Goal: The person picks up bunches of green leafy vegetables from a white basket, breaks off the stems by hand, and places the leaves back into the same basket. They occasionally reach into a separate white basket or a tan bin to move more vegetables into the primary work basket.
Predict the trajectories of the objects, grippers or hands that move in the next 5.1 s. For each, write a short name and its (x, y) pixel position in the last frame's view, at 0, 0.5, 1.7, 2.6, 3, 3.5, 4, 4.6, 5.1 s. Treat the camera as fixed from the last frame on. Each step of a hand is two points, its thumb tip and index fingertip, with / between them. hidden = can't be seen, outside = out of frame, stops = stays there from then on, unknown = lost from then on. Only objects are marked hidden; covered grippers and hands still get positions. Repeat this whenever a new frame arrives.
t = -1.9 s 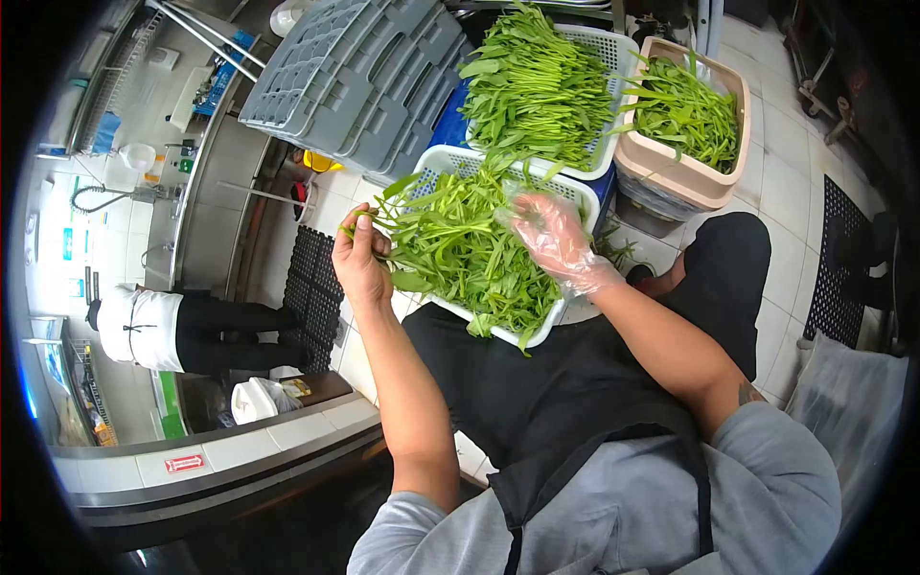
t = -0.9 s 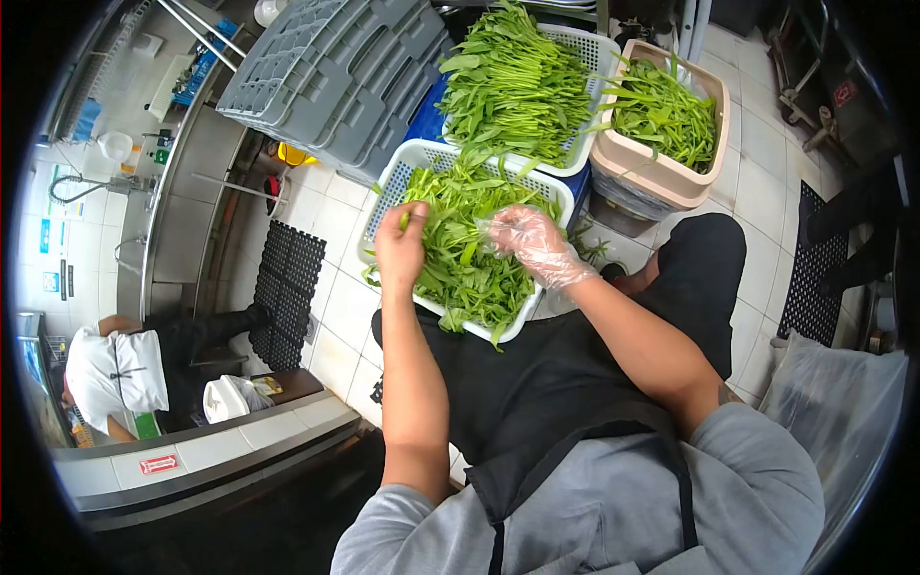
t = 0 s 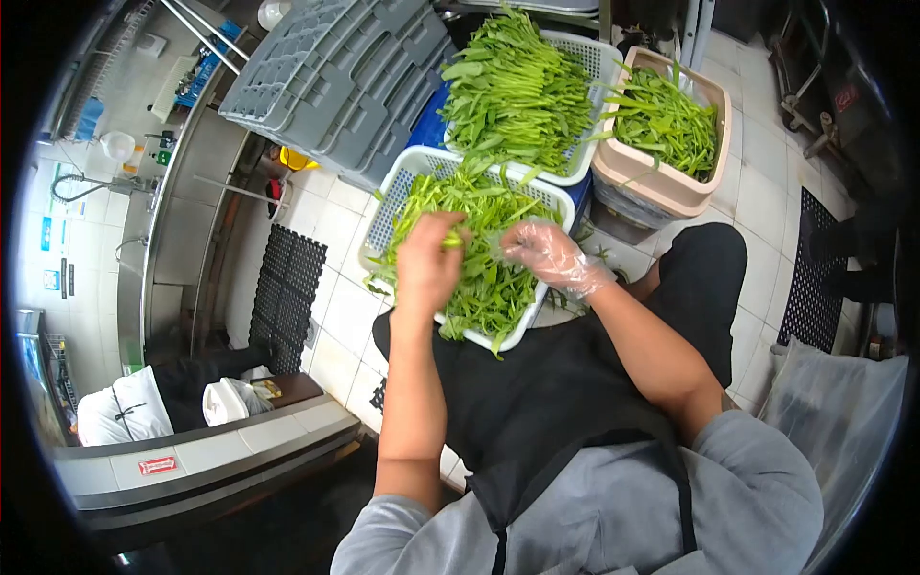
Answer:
bunch of leafy green stems: (428, 247) (414, 239) (399, 221) (407, 245) (378, 245) (398, 281) (384, 265) (470, 267) (373, 264)
left hand: (461, 240)/(457, 213) (409, 224)/(406, 214) (384, 189)/(388, 184) (360, 213)/(366, 201) (332, 196)/(339, 197) (429, 249)/(406, 233) (397, 228)/(374, 219) (501, 266)/(528, 242) (373, 212)/(363, 209)
right hand: (510, 254)/(509, 246) (510, 246)/(513, 236) (511, 246)/(514, 241) (509, 241)/(513, 238) (530, 208)/(505, 214) (515, 242)/(522, 235) (537, 216)/(531, 215) (535, 211)/(530, 211) (527, 231)/(525, 217)

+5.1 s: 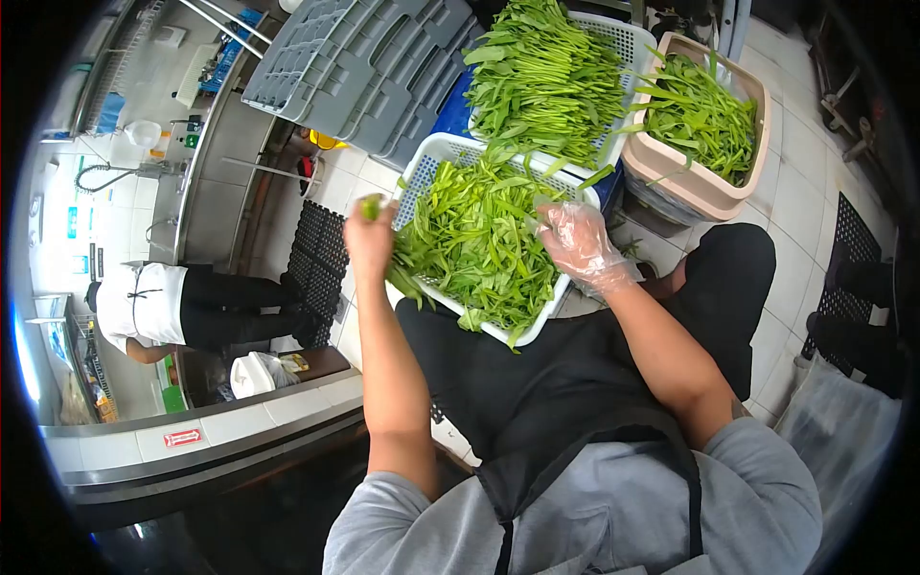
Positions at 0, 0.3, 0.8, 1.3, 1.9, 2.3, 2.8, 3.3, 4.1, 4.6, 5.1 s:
bunch of leafy green stems: (391, 256) (406, 245) (415, 232) (411, 234) (407, 247) (432, 279) (428, 302) (437, 300) (389, 282) (465, 263) (396, 271)
left hand: (391, 204)/(382, 200) (443, 218)/(431, 213) (471, 204)/(458, 195) (465, 211)/(448, 197) (431, 218)/(429, 200) (471, 253)/(461, 217) (434, 265)/(431, 255) (456, 286)/(463, 272) (393, 248)/(380, 233) (500, 248)/(498, 227) (367, 259)/(365, 238)
right hand: (547, 229)/(545, 214) (548, 230)/(545, 216) (548, 231)/(546, 218) (546, 231)/(546, 218) (550, 230)/(547, 217) (549, 211)/(554, 203) (533, 237)/(533, 229) (536, 241)/(539, 231) (537, 240)/(542, 234) (528, 231)/(530, 223) (508, 248)/(518, 223)

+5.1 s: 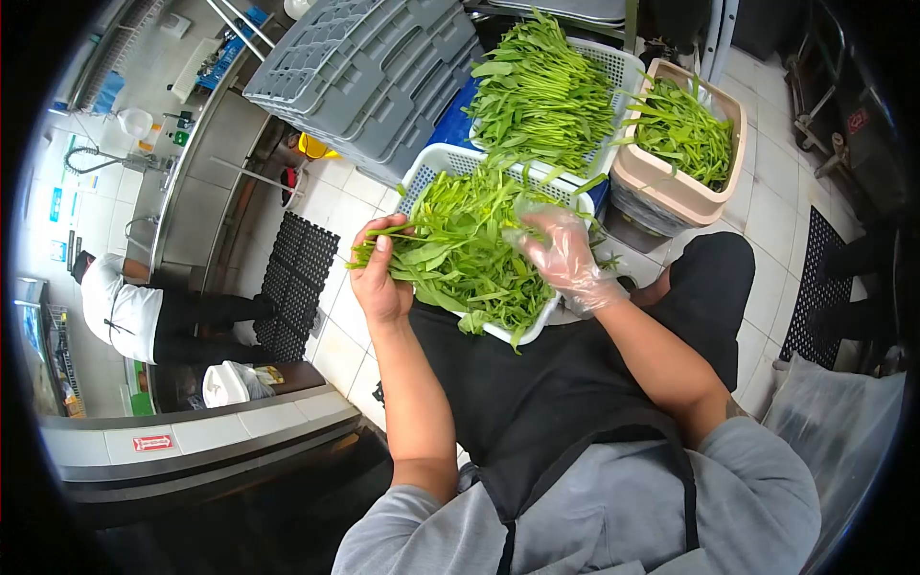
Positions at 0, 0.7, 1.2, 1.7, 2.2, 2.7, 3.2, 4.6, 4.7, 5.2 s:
bunch of leafy green stems: (411, 254) (445, 254) (425, 261) (453, 266) (458, 269) (451, 261) (441, 246) (398, 249) (395, 239) (417, 233)
left hand: (384, 240)/(382, 220) (480, 237)/(460, 200) (425, 236)/(424, 230) (471, 244)/(457, 231) (477, 251)/(465, 236) (466, 250)/(461, 231) (462, 229)/(460, 215) (428, 230)/(420, 223) (433, 216)/(423, 205) (444, 220)/(436, 209)
right hand: (518, 239)/(525, 218) (502, 222)/(499, 220) (534, 242)/(539, 240) (535, 224)/(528, 217) (532, 219)/(531, 215) (535, 224)/(529, 213) (539, 265)/(539, 259) (546, 232)/(550, 217) (539, 228)/(545, 201) (505, 226)/(502, 198)

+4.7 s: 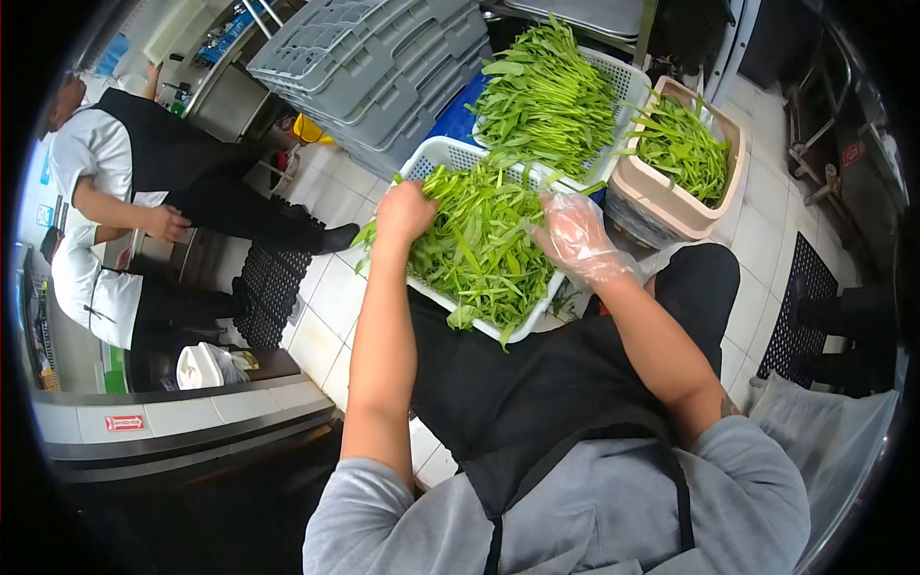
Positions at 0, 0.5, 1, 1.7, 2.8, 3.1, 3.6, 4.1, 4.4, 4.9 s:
bunch of leafy green stems: (391, 227) (412, 223) (404, 242) (416, 270) (441, 263) (417, 299) (405, 200) (516, 68) (525, 88) (525, 88)
left hand: (433, 206)/(423, 195) (443, 211)/(435, 200) (421, 215)/(409, 209) (441, 258)/(432, 250) (443, 229)/(437, 220) (413, 255)/(412, 257) (408, 146)/(412, 133) (583, 84)/(561, 49) (588, 95)/(574, 52) (467, 203)/(460, 194)
right hand: (539, 227)/(546, 202) (509, 221)/(507, 193) (462, 218)/(461, 210) (463, 192)/(463, 189) (489, 193)/(496, 191) (545, 208)/(540, 193) (577, 226)/(573, 213) (591, 215)/(587, 201) (596, 209)/(592, 198) (549, 247)/(545, 239)

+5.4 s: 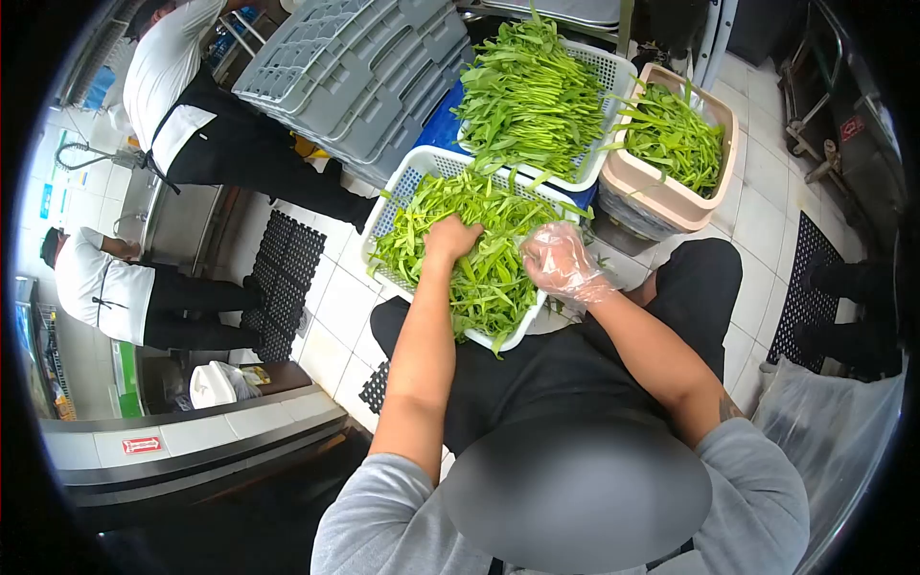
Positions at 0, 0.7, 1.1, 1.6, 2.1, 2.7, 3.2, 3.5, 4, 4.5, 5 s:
small bunch of leafy green stems: hidden hidden hidden hidden hidden (471, 276) (460, 194) (472, 225) (460, 285) (414, 243) (445, 227)
left hand: (481, 227)/(457, 226) (463, 222)/(438, 205) (461, 265)/(435, 237) (419, 243)/(416, 218) (463, 299)/(441, 292) (489, 267)/(479, 259) (459, 200)/(454, 192) (493, 231)/(492, 216) (497, 272)/(493, 269) (454, 234)/(438, 227) (474, 213)/(467, 208)
right hand: (532, 260)/(535, 257) (506, 295)/(501, 275) (504, 279)/(505, 267) (525, 266)/(527, 260) (515, 288)/(519, 274) (515, 296)/(519, 287) (536, 270)/(535, 259) (525, 237)/(518, 221) (526, 266)/(515, 257) (537, 244)/(542, 240) (533, 250)/(529, 239)

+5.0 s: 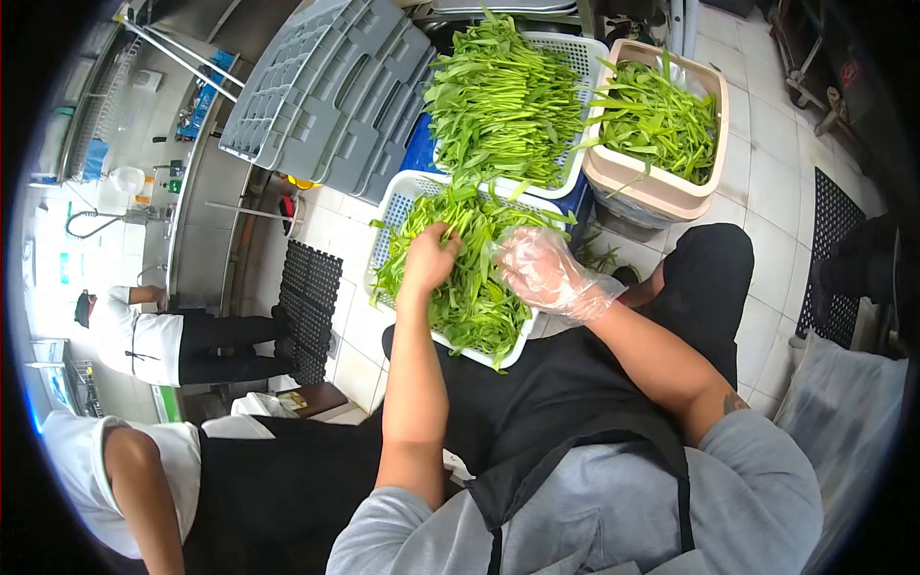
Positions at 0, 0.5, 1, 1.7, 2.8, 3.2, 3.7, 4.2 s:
small bunch of leafy green stems: (428, 256) (448, 276) (455, 294) (429, 256) (415, 262) (413, 266) (461, 281) (463, 282)
left hand: (454, 238)/(448, 233) (469, 268)/(464, 263) (482, 286)/(475, 288) (460, 232)/(447, 228) (410, 235)/(400, 239) (396, 236)/(388, 236) (485, 272)/(482, 259) (473, 261)/(472, 254)
right hand: (511, 274)/(506, 262) (505, 264)/(492, 251) (503, 283)/(508, 278) (524, 253)/(520, 231) (482, 296)/(483, 270) (497, 293)/(494, 284) (503, 268)/(493, 261) (490, 279)/(489, 264)

